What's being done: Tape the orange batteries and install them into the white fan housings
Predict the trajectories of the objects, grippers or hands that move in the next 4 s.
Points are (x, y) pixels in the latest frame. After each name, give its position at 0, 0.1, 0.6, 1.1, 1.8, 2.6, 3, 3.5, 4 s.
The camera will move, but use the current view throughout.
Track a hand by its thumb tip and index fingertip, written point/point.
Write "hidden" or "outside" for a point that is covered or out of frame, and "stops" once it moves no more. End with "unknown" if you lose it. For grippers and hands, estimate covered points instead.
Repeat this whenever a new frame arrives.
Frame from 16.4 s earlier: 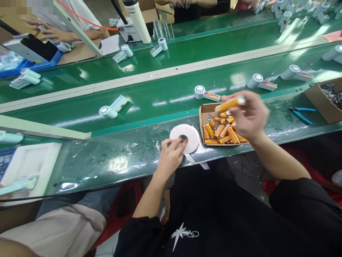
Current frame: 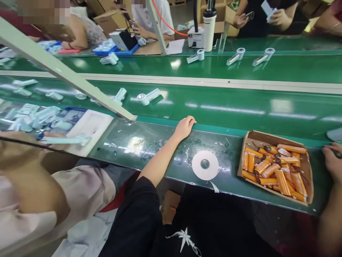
left hand: (194, 120)/(196, 123) (192, 118)/(195, 122) (196, 125)/(198, 125) (196, 126)/(199, 125) (197, 126)/(200, 124) (200, 129)/(201, 117) stops
right hand: (326, 140)/(317, 144) (326, 143)/(320, 143) (322, 144)/(321, 142) (321, 146)/(320, 149) (322, 150)/(322, 150) (323, 149)/(325, 151) stops

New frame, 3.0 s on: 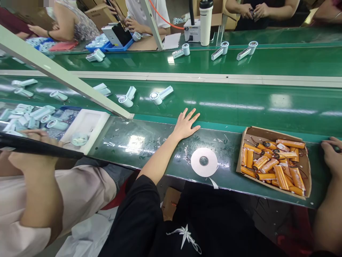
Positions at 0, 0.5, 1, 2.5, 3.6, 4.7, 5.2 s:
white tape roll: (204, 161) (204, 161) (204, 161) (206, 165) (226, 175) (227, 177) (201, 164)
orange battery: hidden hidden hidden hidden (273, 182) (269, 172) (277, 160)
left hand: (199, 126)/(199, 115) (199, 126)/(199, 116) (199, 126)/(199, 116) (206, 180)/(204, 169) (216, 180)/(228, 180) (230, 191)/(237, 184) (200, 122)/(199, 115)
right hand: (321, 144)/(323, 146) (321, 144)/(323, 146) (321, 144)/(323, 146) (249, 205)/(240, 188) (283, 176)/(269, 167) (271, 177)/(287, 159) (270, 168)/(293, 158)

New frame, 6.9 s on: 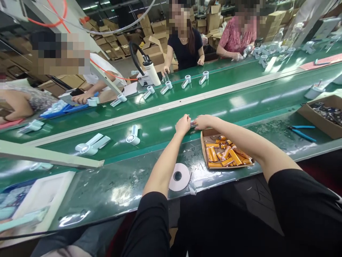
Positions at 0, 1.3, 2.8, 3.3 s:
white tape roll: (178, 176) hidden (209, 178) (173, 169)
white fan housing: (192, 124) (205, 121) stops
right hand: (192, 129)/(193, 123) (229, 156)/(229, 149) (231, 148)/(222, 139) unknown

